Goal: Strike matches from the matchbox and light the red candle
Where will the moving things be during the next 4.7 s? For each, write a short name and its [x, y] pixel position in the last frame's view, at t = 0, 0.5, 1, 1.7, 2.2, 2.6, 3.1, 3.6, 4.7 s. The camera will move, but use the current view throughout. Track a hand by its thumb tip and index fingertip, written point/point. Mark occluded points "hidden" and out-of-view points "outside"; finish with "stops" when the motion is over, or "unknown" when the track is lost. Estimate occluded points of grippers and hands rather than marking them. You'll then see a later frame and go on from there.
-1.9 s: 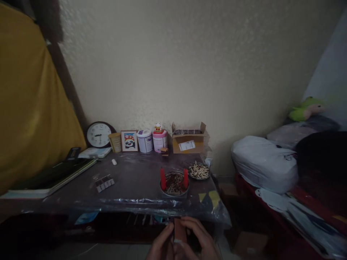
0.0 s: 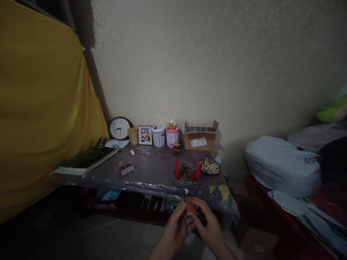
small brown matchbox: [191, 208] [191, 207] [191, 208] [188, 211] [191, 220] [191, 224] [192, 229] [193, 232] [193, 223]
left hand: [185, 204]/[189, 203] [187, 205]/[190, 202] [188, 206]/[191, 203] [186, 206]/[191, 206] [191, 210]/[197, 213] [192, 212]/[195, 222] [195, 216]/[199, 230] [196, 220]/[198, 232] [193, 212]/[194, 212]
right hand: [194, 214]/[190, 202] [195, 214]/[190, 202] [195, 214]/[191, 203] [198, 209]/[194, 206] [198, 210]/[196, 214] [199, 218]/[192, 220] [200, 225]/[197, 230] [201, 232]/[198, 231] [203, 216]/[198, 219]

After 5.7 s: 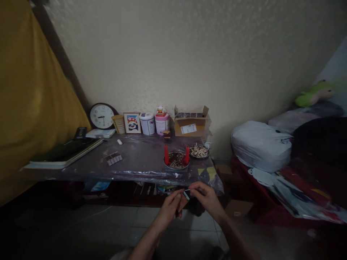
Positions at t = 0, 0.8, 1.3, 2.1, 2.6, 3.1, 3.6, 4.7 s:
small brown matchbox: [183, 201] [183, 200] [178, 193] [178, 193] stops
left hand: [183, 193]/[186, 191] [183, 192]/[187, 192] [174, 186]/[177, 181] [174, 187]/[176, 179] [174, 187]/[177, 181] [175, 187]/[178, 185] [175, 188]/[178, 189] [176, 186]/[180, 185]
right hand: [191, 189]/[191, 191] [187, 192]/[184, 194] [185, 195]/[185, 186] [181, 202]/[181, 185] [181, 202]/[181, 186] [181, 202]/[180, 187] [180, 203]/[178, 190] [185, 194]/[183, 187]

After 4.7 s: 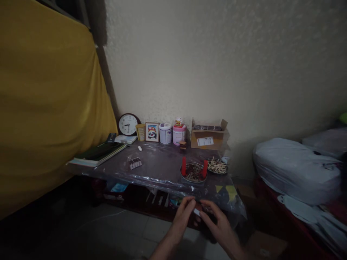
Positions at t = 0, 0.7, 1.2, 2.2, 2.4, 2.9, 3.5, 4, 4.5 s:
small brown matchbox: [197, 210] [197, 208] [199, 206] [199, 206] [200, 206] [199, 204] [198, 202] stops
right hand: [201, 212]/[199, 203] [210, 204]/[208, 199] [212, 202]/[210, 200] [210, 205]/[206, 203] [210, 205]/[206, 203] [210, 205]/[206, 204] [212, 204]/[207, 201] [210, 204]/[205, 201] [215, 204]/[210, 200]

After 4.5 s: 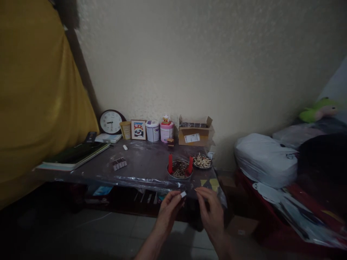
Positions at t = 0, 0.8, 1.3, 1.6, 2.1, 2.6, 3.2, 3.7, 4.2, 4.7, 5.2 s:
wooden matchstick: [195, 191] [205, 185] [204, 185] [204, 185] [201, 178] [200, 167] [197, 158] [195, 157] [195, 157] [196, 157] [220, 159]
right hand: [198, 197]/[193, 194] [208, 187]/[206, 189] [208, 188]/[206, 189] [208, 188]/[204, 187] [206, 180]/[204, 179] [205, 169]/[204, 169] [202, 160]/[201, 160] [200, 158]/[199, 158] [199, 158]/[199, 158] [200, 158]/[200, 159] [228, 158]/[227, 163]

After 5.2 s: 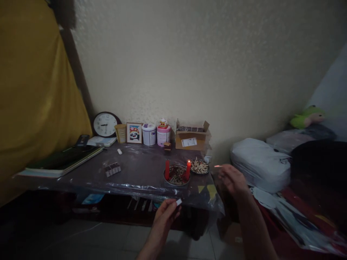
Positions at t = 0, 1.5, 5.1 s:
wooden matchstick: [219, 166] [202, 180] hidden
right hand: [226, 165]/[225, 170] [204, 180]/[204, 179] [177, 178]/[173, 177]

